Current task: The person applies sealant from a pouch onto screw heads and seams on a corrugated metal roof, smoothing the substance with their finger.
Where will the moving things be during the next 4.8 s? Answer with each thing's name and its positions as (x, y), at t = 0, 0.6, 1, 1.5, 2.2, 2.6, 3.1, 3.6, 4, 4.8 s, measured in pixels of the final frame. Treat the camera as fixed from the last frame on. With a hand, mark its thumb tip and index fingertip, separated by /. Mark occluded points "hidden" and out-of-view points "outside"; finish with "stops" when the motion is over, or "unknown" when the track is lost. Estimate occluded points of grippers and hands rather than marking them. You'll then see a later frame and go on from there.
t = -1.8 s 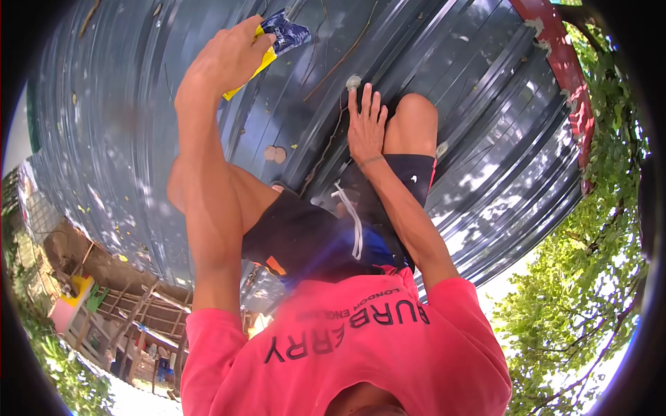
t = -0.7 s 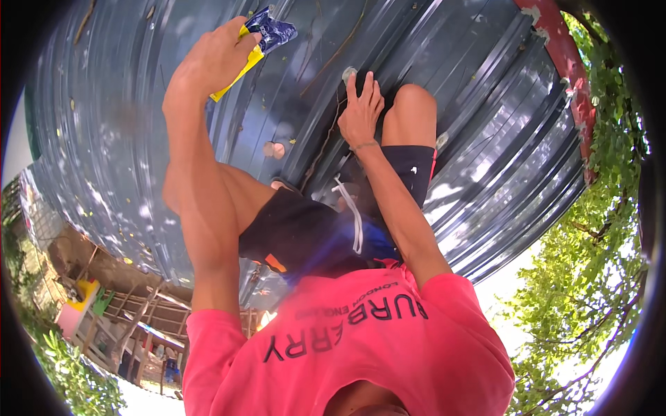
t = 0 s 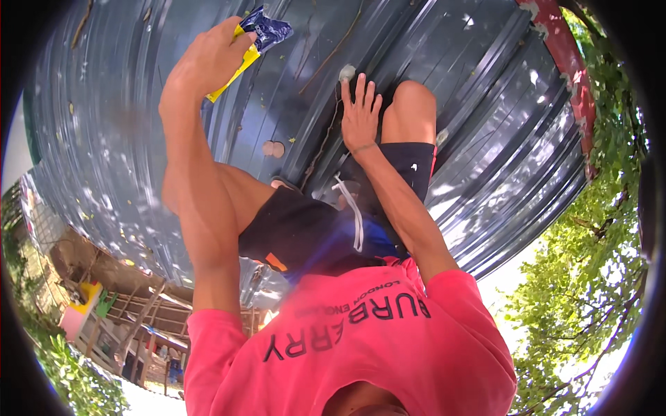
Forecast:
blue and yellow sealant pouch: (253, 50) (250, 53) (255, 50) (218, 7) (175, 22) (180, 21) (172, 25) (258, 17) (273, 36) (268, 45)
left hand: (254, 35)/(237, 29) (249, 36)/(234, 37) (253, 32)/(237, 33) (213, 6)/(203, 13) (161, 26)/(163, 26) (172, 24)/(173, 28) (166, 23)/(177, 26) (250, 12)/(255, 14) (261, 32)/(260, 34) (262, 23)/(256, 43)
right hand: (354, 108)/(348, 79) (357, 110)/(353, 77) (344, 112)/(351, 81) (429, 52)/(437, 25) (271, 40)/(261, 29) (258, 64)/(259, 50) (270, 81)/(269, 59) (367, 45)/(367, 19) (332, 22)/outside (311, 19)/(282, 15)

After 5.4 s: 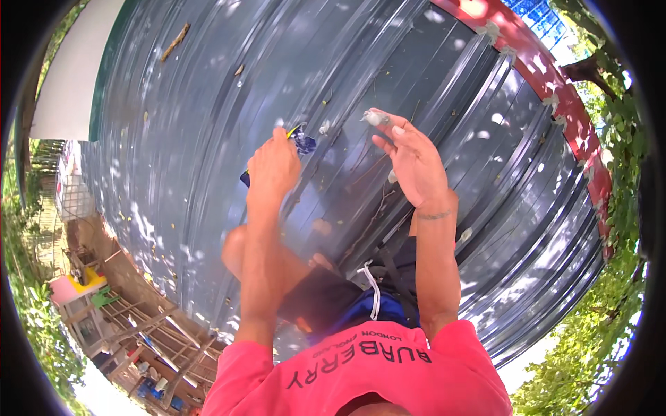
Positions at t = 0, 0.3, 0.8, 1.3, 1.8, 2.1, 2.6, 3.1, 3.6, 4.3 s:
blue and yellow sealant pouch: (298, 144) (249, 111) (263, 110) (268, 111) (276, 114) (278, 115) (281, 116) stops
left hand: (291, 140)/(285, 140) (241, 126)/(238, 112) (253, 125)/(253, 112) (256, 125)/(257, 112) (262, 127)/(264, 114) (268, 121)/(265, 119) (269, 115)/(268, 123) stops
right hand: (396, 129)/(378, 115) (357, 130)/(345, 122) (323, 129)/(324, 127) (350, 138)/(331, 124) (335, 160)/(334, 130) (337, 161)/(333, 133) (338, 140)/(328, 122) (340, 149)/(327, 130) (342, 138)/(329, 121) (339, 143)/(325, 126)

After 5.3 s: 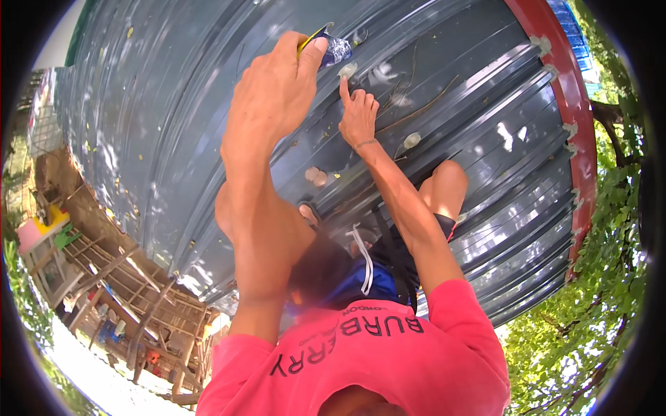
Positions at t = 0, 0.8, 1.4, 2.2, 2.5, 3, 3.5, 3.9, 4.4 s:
blue and yellow sealant pouch: (331, 50) (302, 37) (170, 41) (117, 65) (87, 140) (133, 297) (157, 339) (144, 336) (43, 239)
left hand: (322, 42)/(304, 54) (296, 39)/(284, 38) (179, 47)/(195, 27) (122, 64)/(120, 60) (85, 152)/(84, 142) (132, 299)/(130, 294) (162, 339)/(168, 338) (140, 327)/(147, 327) (41, 233)/(50, 231)
right hand: (351, 112)/(343, 80) (418, 85)/(429, 55) (463, 117)/(488, 98) (455, 117)/(479, 102) (457, 111)/(468, 108) (481, 257)/(494, 247) (434, 307)/(445, 292) (434, 359)/(437, 347) (454, 339)/(455, 323)

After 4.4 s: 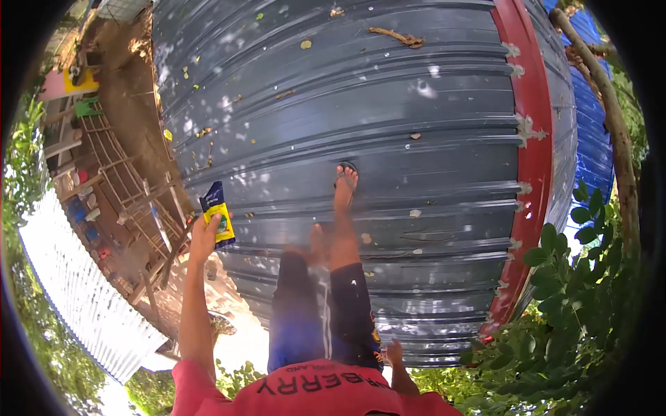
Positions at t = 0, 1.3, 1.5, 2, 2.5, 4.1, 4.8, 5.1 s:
blue and yellow sealant pouch: (218, 216) (348, 125) (354, 128) (363, 138) (359, 142) (349, 114) (358, 116) (356, 115)
left hand: (221, 214)/(228, 214) (348, 121)/(349, 124) (353, 124)/(351, 126) (362, 135)/(361, 133) (360, 136)/(358, 135) (348, 111)/(345, 106) (358, 112)/(357, 108) (357, 111)/(356, 107)
right hand: (389, 343)/(392, 336) (355, 121)/(373, 105) (358, 124)/(377, 110) (369, 136)/(384, 125) (368, 140)/(383, 129) (420, 157)/(424, 148) (418, 163)/(417, 146) (413, 164)/(417, 147)

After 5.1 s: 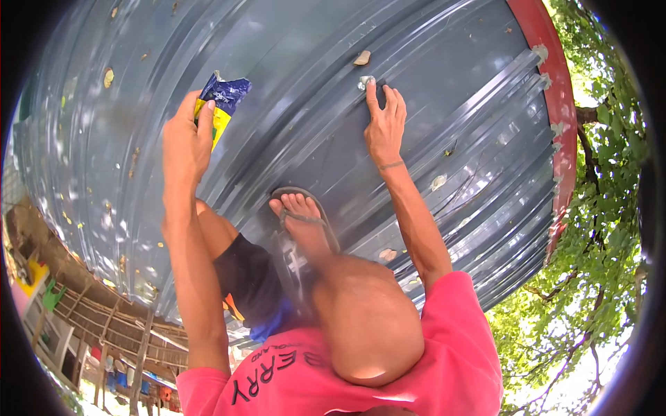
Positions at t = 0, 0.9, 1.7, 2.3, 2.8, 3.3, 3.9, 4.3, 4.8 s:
blue and yellow sealant pouch: (219, 108) (220, 119) (239, 119) (230, 125) (230, 126) (230, 127) stops
left hand: (211, 100)/(209, 96) (212, 110)/(209, 105) (229, 111)/(224, 106) (222, 118)/(215, 114) stops
right hand: (381, 114)/(369, 82) (383, 110)/(371, 95) (370, 125)/(367, 98) (383, 99)/(366, 74) (384, 98)/(367, 76) (368, 126)/(364, 90) (381, 104)/(363, 76) (377, 114)/(360, 89) (377, 102)/(364, 78)

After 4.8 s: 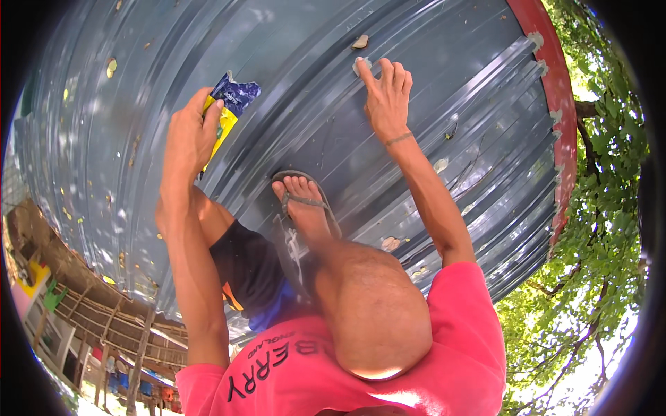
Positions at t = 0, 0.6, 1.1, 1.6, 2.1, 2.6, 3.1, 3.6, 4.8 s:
blue and yellow sealant pouch: (227, 111) (230, 111) (231, 113) (228, 113) (226, 115) (229, 116) (227, 112) (208, 111) (218, 119)
left hand: (222, 100)/(216, 99) (224, 99)/(215, 99) (223, 100)/(218, 96) (222, 101)/(216, 98) (219, 103)/(213, 101) (223, 103)/(216, 101) (222, 99)/(215, 93) (211, 108)/(205, 92) (216, 129)/(202, 98)
right hand: (376, 86)/(362, 62) (362, 108)/(360, 75) (371, 99)/(359, 67) (378, 110)/(368, 74) (369, 107)/(359, 73) (364, 110)/(357, 77) (377, 107)/(380, 70) (462, 79)/(487, 57) (223, 112)/(273, 40)

